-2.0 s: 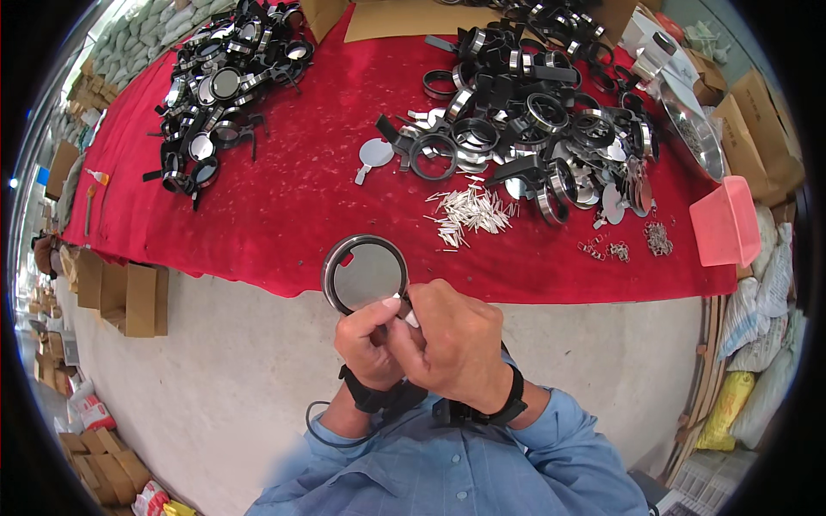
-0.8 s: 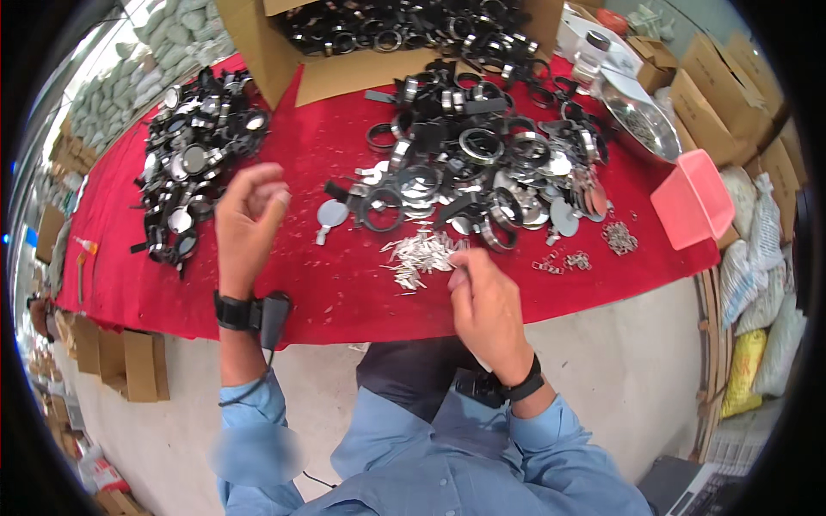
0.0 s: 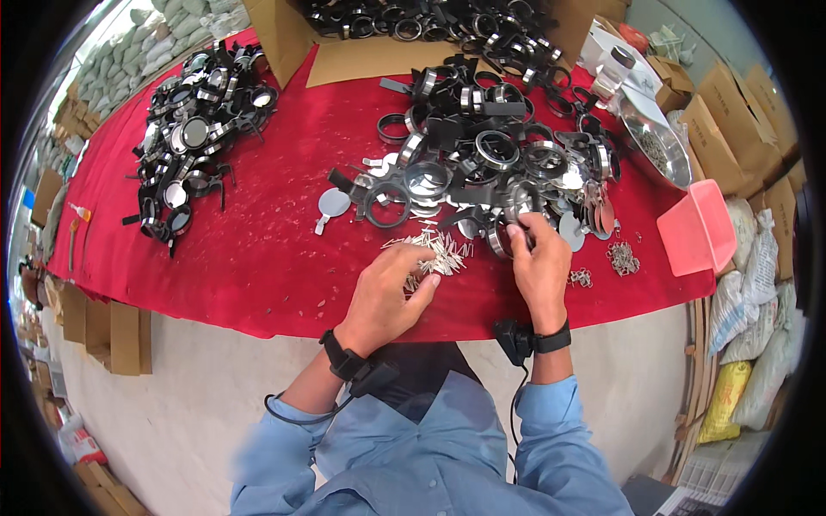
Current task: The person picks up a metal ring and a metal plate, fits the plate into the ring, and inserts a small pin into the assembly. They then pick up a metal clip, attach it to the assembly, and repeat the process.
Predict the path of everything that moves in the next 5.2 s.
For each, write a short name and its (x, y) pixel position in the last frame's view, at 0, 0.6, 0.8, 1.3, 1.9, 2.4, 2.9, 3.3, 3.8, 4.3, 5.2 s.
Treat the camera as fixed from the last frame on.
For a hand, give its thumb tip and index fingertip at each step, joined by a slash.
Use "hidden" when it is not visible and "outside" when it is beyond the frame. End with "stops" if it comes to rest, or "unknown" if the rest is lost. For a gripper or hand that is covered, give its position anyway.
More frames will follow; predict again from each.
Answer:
metal ring with black handle: (521, 203) (279, 268) (259, 273) (273, 282) (336, 301) (350, 306) (343, 311) (358, 326) (372, 329) (393, 329) (388, 331)
round metal plate with tab: (333, 203) (333, 203) (334, 199) (334, 277) (343, 292) (355, 297) (343, 308) (359, 324) (372, 326) (393, 325) (389, 324)
small black hand tool: hidden hidden hidden (369, 284) (395, 332) (411, 336) (418, 336) (423, 335) (425, 331) (442, 332) (564, 282)
left hand: (431, 279)/(431, 255) (294, 292)/(306, 288) (268, 294)/(282, 283) (292, 313)/(296, 290) (353, 340)/(358, 308) (366, 343)/(371, 314) (340, 326)/(349, 312) (352, 343)/(367, 326) (354, 334)/(379, 324) (383, 365)/(367, 314) (376, 358)/(381, 336)
right hand: (514, 231)/(520, 223) (344, 243)/(324, 215) (328, 224)/(322, 213) (354, 288)/(360, 277) (376, 319)/(379, 314) (389, 323)/(392, 316) (368, 360)/(365, 349) (389, 330)/(398, 296) (392, 331)/(387, 305) (418, 324)/(407, 307) (541, 267)/(538, 268)

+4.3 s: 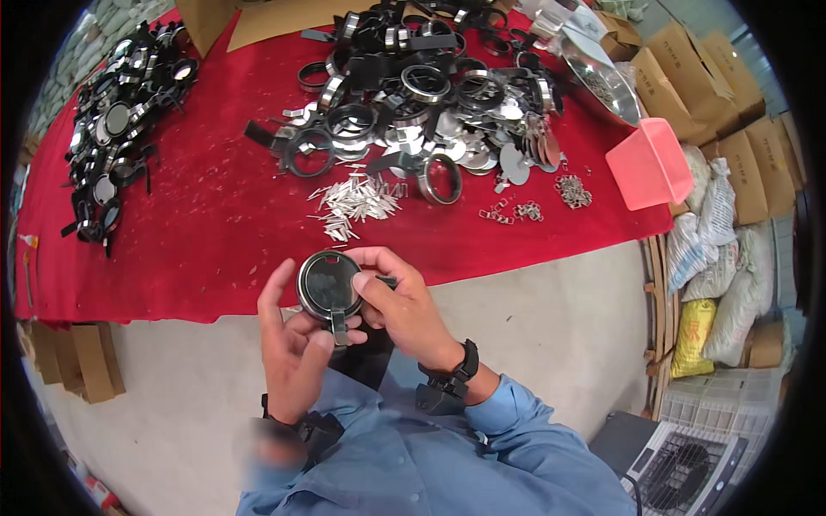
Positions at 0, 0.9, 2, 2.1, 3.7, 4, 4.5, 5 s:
metal ring with black handle: (332, 285) (328, 288) (322, 287) (321, 287) (295, 293) (306, 287) (303, 284) (300, 283)
round metal plate with tab: (332, 281) (326, 280) (318, 277) (319, 277) (292, 283) (301, 276) stops
small black hand tool: (387, 283) (516, 217) (405, 288) (398, 296) (377, 265) (363, 297) (359, 303) (361, 307)
small metal spring clip: hidden (480, 212) (353, 288) (343, 292) hidden hidden hidden hidden
small metal pin: hidden hidden hidden hidden (352, 263) (316, 296) (310, 304) (311, 308)
left hand: (327, 328)/(303, 273) (320, 322)/(322, 296) (310, 298)/(318, 278) (312, 299)/(319, 278) (290, 313)/(290, 289) (298, 313)/(293, 289) stops
right hand: (359, 277)/(346, 260) (488, 203)/(485, 204) (367, 281)/(362, 270) (356, 292)/(348, 279) (364, 270)/(362, 258) (329, 298)/(319, 286) (320, 306)/(317, 300) (321, 311)/(319, 304)

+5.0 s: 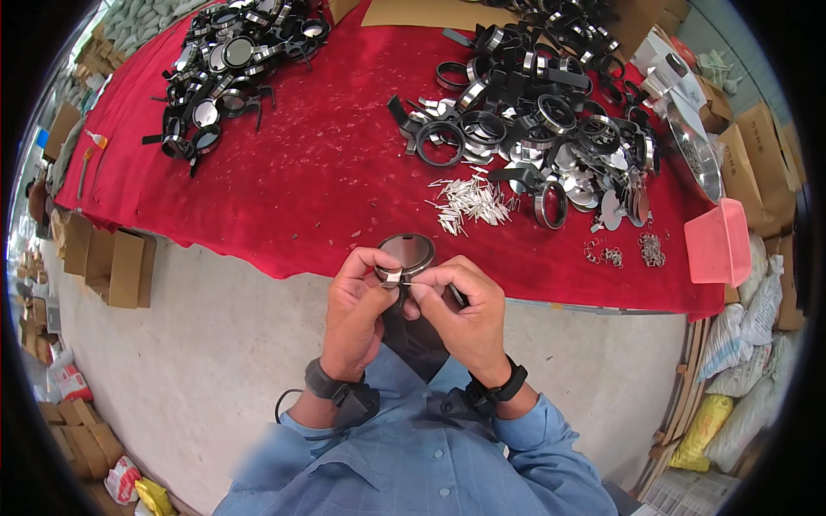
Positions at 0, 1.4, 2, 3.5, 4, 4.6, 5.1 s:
metal ring with black handle: (405, 258) (352, 258) (352, 258) hidden hidden hidden hidden
round metal plate with tab: (407, 250) (354, 257) (353, 257) hidden hidden hidden hidden
metal ring with black handle: (551, 205) (551, 205) (551, 205) (377, 212) (408, 221) (427, 238) (413, 247)
round metal plate with tab: hidden hidden hidden hidden (516, 177) (445, 227) (419, 242)
small black hand tool: (457, 297) (401, 296) hidden (513, 176) (553, 209) (485, 278) (488, 279)
left hand: (393, 291)/(394, 261) (396, 303)/(372, 286) (392, 301)/(370, 285) (379, 239)/(386, 232) (412, 258)/(426, 235) (435, 272)/(445, 250) (401, 257)/(417, 245)
right hand: (417, 290)/(419, 282) (372, 314)/(399, 286) (374, 307)/(395, 297) (503, 176)/(518, 163) (535, 194)/(538, 193) (465, 262)/(468, 254) (434, 302)/(438, 289)

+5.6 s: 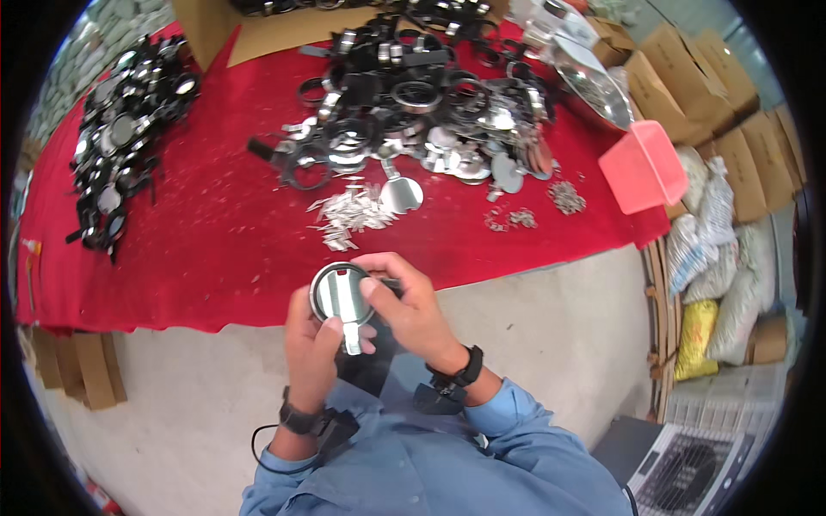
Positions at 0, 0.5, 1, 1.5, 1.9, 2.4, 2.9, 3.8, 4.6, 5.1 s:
metal ring with black handle: (342, 295) (353, 293) (344, 294) (340, 290) (338, 289) (321, 290) (312, 288) (322, 285) (302, 279) (274, 281)
round metal plate with tab: (342, 293) (352, 286) (345, 286) (342, 277) (340, 278) (326, 280) (316, 277) (324, 275) (304, 272) (278, 278)
small black hand tool: (391, 285) (512, 222) (505, 214) (413, 288) (407, 286) (374, 243) (374, 261) (377, 305) (383, 278) (338, 307)
left hand: (334, 316)/(329, 278) (352, 330)/(350, 308) (341, 323)/(342, 300) (330, 301)/(339, 280) (333, 301)/(341, 278) (314, 302)/(323, 281) (308, 306)/(314, 282) (317, 312)/(313, 288) (317, 307)/(308, 285) (321, 316)/(291, 301)
right hand: (365, 282)/(359, 266) (488, 213)/(489, 209) (498, 212)/(497, 203) (370, 292)/(368, 284) (374, 289)/(370, 277) (364, 244)/(371, 240) (377, 262)/(383, 255) (339, 304)/(339, 300) (369, 285)/(363, 263) (307, 330)/(330, 293)

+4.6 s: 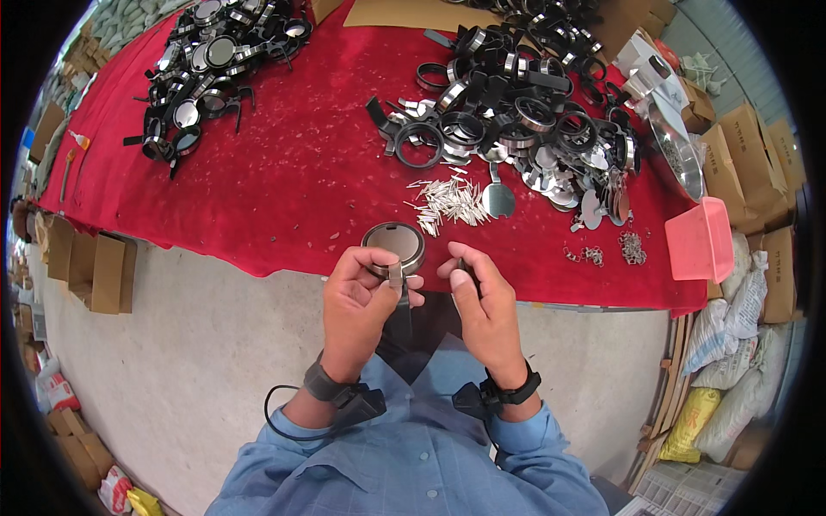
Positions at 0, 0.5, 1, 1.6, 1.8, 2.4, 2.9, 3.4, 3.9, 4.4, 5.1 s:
metal ring with black handle: (392, 250) (371, 244) (358, 252) (354, 243) (348, 249) (196, 1) hidden hidden hidden hidden hidden
round metal plate with tab: (392, 244) (373, 243) (359, 251) (356, 242) (348, 247) outside hidden hidden hidden hidden hidden
metal ring with black handle: (418, 144) (418, 144) (418, 144) (418, 144) (418, 144) (418, 144) (418, 143) (416, 131) (394, 217) (410, 260) (398, 265)
round metal plate with tab: (498, 200) (498, 200) (498, 200) (498, 200) (498, 200) (498, 200) (502, 195) (507, 190) (504, 210) (421, 252) (398, 263)
small black hand tool: (467, 272) (425, 287) (404, 293) (402, 282) (401, 278) (433, 275) (493, 237) (538, 207) (540, 258) (460, 308) (475, 309)
left hand: (396, 281)/(393, 258) (402, 292)/(383, 269) (400, 303)/(373, 280) (395, 293)/(367, 268) (404, 302)/(366, 270) (263, 60)/(229, 12) (393, 139)/(399, 117) (387, 159)/(396, 139) (375, 227)/(395, 228) (413, 279)/(418, 263) (383, 279)/(402, 265)
right hand: (453, 274)/(451, 252) (389, 301)/(420, 271) (371, 311)/(399, 290) (375, 300)/(397, 275) (376, 300)/(399, 273) (412, 278)/(428, 266) (494, 175)/(510, 179) (524, 195)/(527, 195) (518, 241)/(522, 233) (437, 290)/(443, 280) (439, 300)/(449, 282)

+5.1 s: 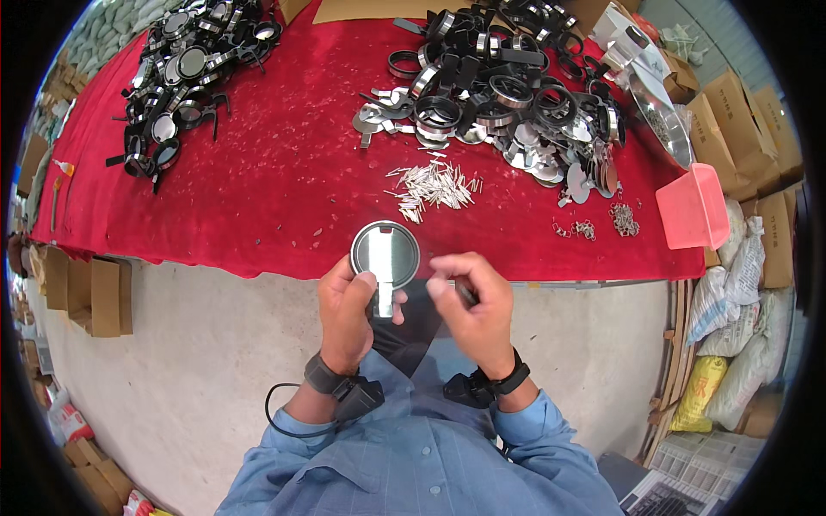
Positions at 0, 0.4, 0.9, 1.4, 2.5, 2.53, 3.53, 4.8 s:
metal ring with black handle: (385, 255) (406, 268) (432, 264) (425, 269) (422, 272) (422, 272) (399, 268) (403, 270)
round metal plate with tab: (385, 253) (406, 266) (434, 260) (430, 264) (424, 266) (424, 266) (400, 259) (404, 257)
small black hand tool: (466, 293) (459, 272) (470, 268) (582, 233) (546, 222) (546, 222) (488, 238) (468, 289)
small metal spring clip: hidden hidden hidden hidden (512, 213) (511, 211) hidden (420, 276)
left hand: (370, 271)/(389, 255) (389, 281)/(405, 263) (411, 305)/(399, 242) (412, 311)/(417, 284) (409, 311)/(415, 286) (409, 311)/(415, 285) (390, 290)/(395, 270) (407, 279)/(412, 257)
right hand: (429, 287)/(437, 268) (433, 268)/(425, 245) (451, 258)/(437, 250) (572, 222)/(572, 216) (522, 213)/(523, 213) (521, 211)/(522, 211) (474, 231)/(477, 223) (433, 281)/(427, 263)

